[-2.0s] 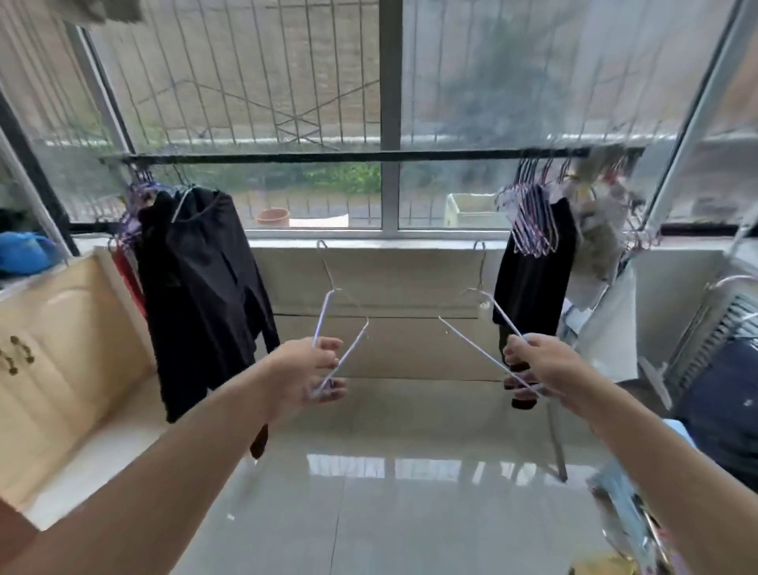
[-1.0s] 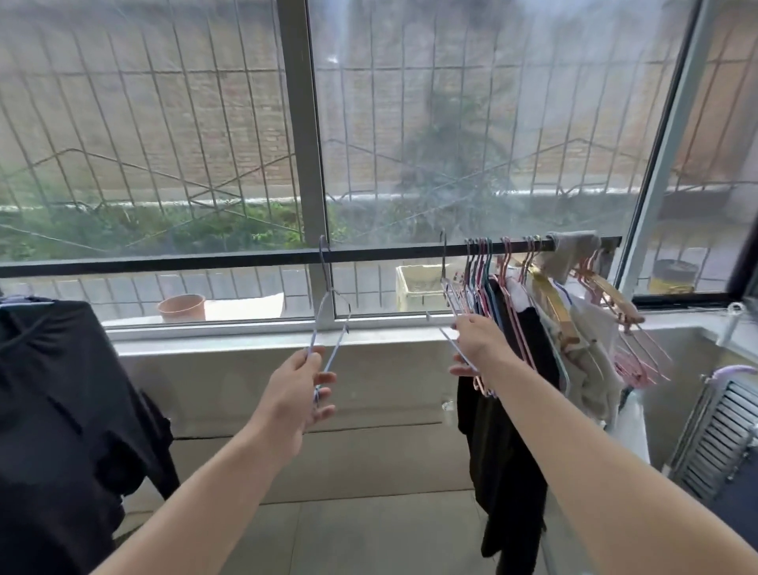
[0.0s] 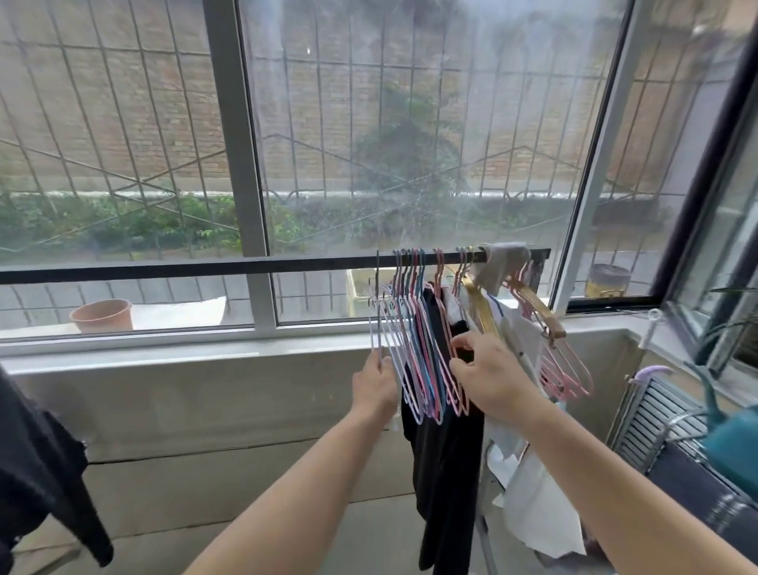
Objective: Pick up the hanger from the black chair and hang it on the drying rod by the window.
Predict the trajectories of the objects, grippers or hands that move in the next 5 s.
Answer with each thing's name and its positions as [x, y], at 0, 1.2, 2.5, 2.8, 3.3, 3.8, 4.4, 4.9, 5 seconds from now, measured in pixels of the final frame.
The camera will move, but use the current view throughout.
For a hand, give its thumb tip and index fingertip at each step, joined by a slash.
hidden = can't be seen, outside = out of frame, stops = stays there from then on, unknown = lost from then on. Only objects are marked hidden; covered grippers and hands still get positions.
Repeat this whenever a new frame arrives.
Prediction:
right hand: [454, 355]/[451, 336] outside unknown

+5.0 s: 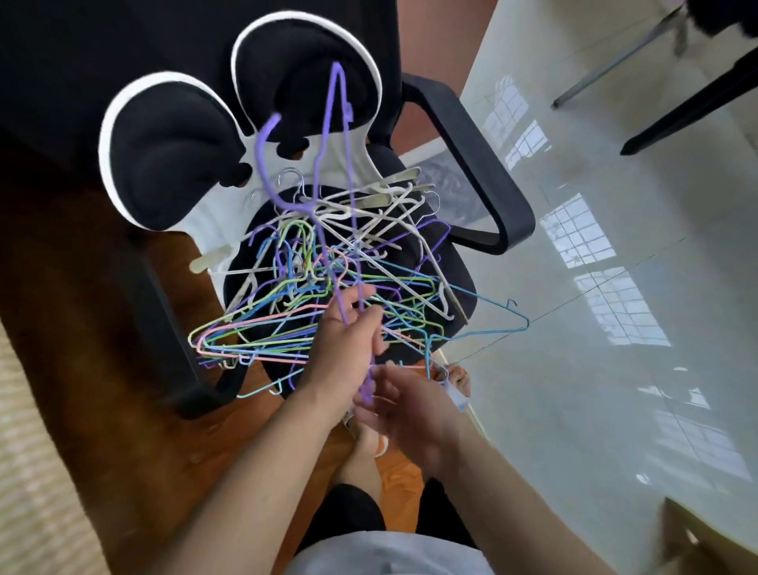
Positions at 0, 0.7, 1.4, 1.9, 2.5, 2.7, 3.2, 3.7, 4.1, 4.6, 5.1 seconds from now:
purple plastic hanger: [336, 225] [225, 342] [246, 337] [248, 336] [257, 333] [257, 334] [250, 331] [224, 310] [240, 311] [494, 346] hidden
teal plastic hanger: [441, 306] [434, 309] [429, 296] [434, 303] [424, 292] [426, 291] [425, 298] [424, 287] [469, 335] outside hidden
left hand: [377, 308]/[377, 289] [270, 412]/[274, 381] [288, 408]/[295, 379] [288, 407]/[297, 378] [294, 401]/[302, 374] [294, 400]/[299, 374] [286, 396]/[293, 373] [266, 391]/[271, 365] [274, 404]/[290, 379] [495, 499]/[511, 467] unknown
right hand: [380, 369]/[368, 372] [495, 339]/[500, 290] [500, 369]/[473, 354] [493, 368]/[465, 365] [504, 356]/[486, 341] [519, 351]/[500, 335] [530, 335]/[518, 315] [523, 341]/[510, 321] [569, 471]/[549, 432] outside unknown

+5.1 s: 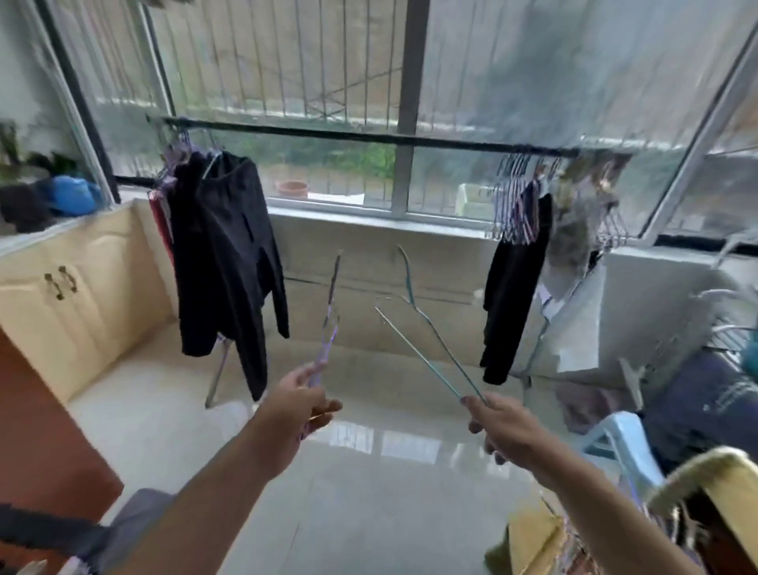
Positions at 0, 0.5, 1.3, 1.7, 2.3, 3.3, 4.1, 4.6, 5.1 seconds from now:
purple plastic hanger: [328, 334] [374, 199] [398, 159] [437, 168] [486, 178] hidden hidden hidden hidden
teal plastic hanger: [424, 334] [472, 224] [489, 184] [493, 194] [499, 194] hidden hidden hidden hidden
left hand: [318, 403]/[329, 369] [368, 212]/[378, 208] [391, 172]/[398, 175] [429, 183]/[436, 185] [484, 190]/[483, 197] [358, 314]/[364, 315] outside outside outside
right hand: [469, 398]/[466, 418] [492, 231]/[479, 253] [495, 198]/[486, 204] [500, 199]/[508, 198] [541, 196]/[538, 196] [393, 276]/[391, 282] outside outside outside

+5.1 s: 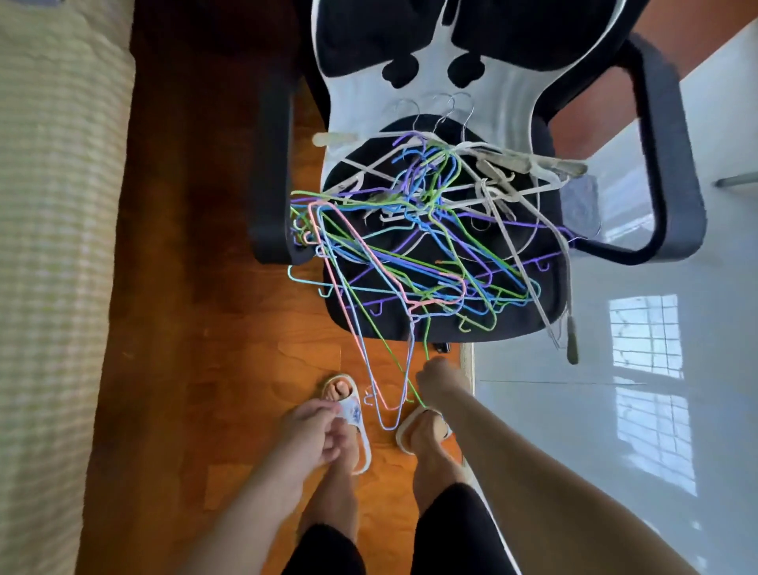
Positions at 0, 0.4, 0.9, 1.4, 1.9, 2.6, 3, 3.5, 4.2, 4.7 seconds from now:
light periwinkle hanger: [373, 326] [375, 326] [389, 340] [479, 243] [472, 211] [480, 210] [483, 206] [481, 208] [536, 184] [471, 199]
pink plastic hanger: [371, 308] [373, 306] [387, 318] [464, 214] [453, 186] stops
green plastic hanger: [388, 320] [380, 313] [383, 311] [444, 213] [434, 192] [442, 189] [443, 175] stops
left hand: [334, 414]/[345, 411] [293, 417]/[305, 416] [299, 400]/[312, 401] [325, 361]/[340, 364] [353, 335]/[365, 335] [361, 348]/[371, 348] [360, 343]/[376, 344] [347, 347]/[359, 346] [382, 331]/[397, 329] [433, 357]/[418, 302]
right hand: [427, 372]/[430, 364] [404, 334]/[416, 345] [428, 331]/[422, 341] [515, 242]/[511, 252] [513, 190]/[508, 187] [520, 189]/[516, 189] [523, 184]/[511, 185] [544, 190]/[520, 186] [617, 162]/[592, 161] [480, 225]/[474, 200]

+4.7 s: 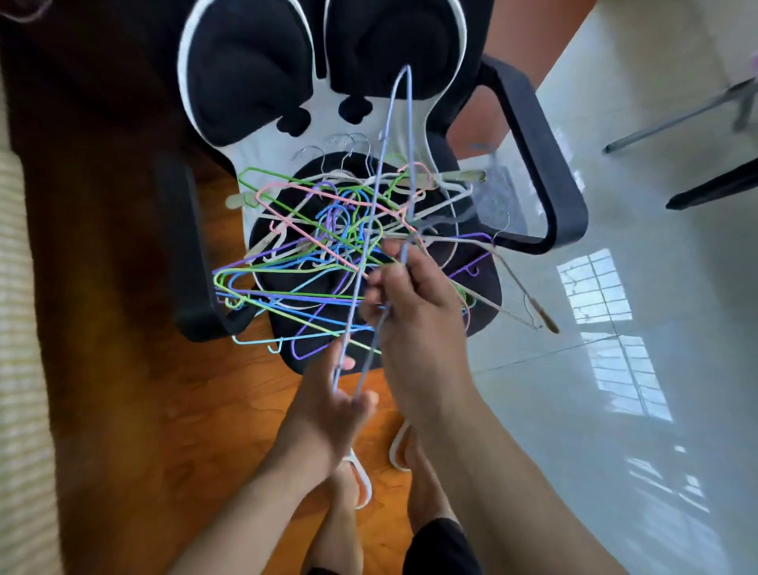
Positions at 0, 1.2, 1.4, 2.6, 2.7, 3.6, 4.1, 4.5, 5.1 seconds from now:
light periwinkle hanger: [385, 231] [90, 188] outside hidden hidden hidden hidden hidden hidden
pink plastic hanger: [361, 231] [381, 239] [408, 201] hidden hidden hidden hidden hidden hidden
left hand: [380, 397]/[358, 343] [176, 409]/[181, 376] [106, 420]/[113, 374] unknown
right hand: [384, 271]/[370, 251] [471, 300]/[458, 297] [480, 272]/[478, 261] unknown

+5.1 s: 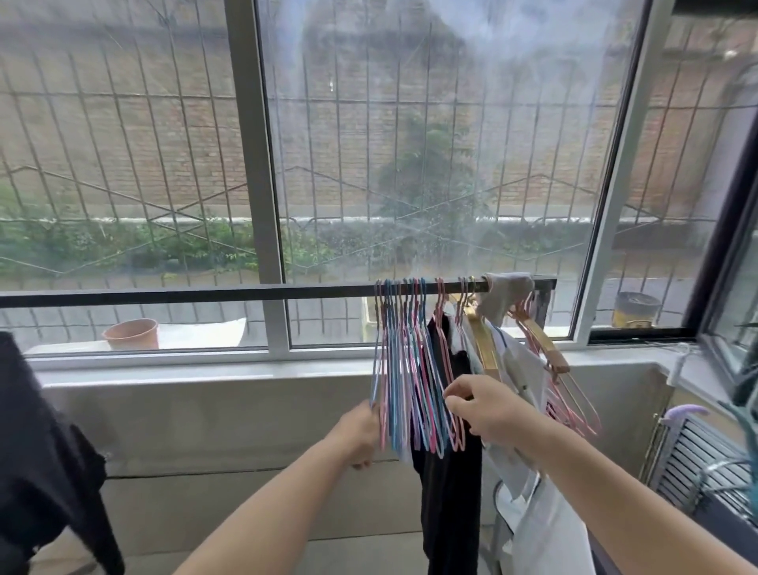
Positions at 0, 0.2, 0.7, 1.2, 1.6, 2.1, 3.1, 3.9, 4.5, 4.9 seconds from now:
left hand: [375, 405]/[377, 421] [388, 423]/[377, 414] outside unknown
right hand: [447, 394]/[442, 395] [436, 396]/[430, 397] outside unknown

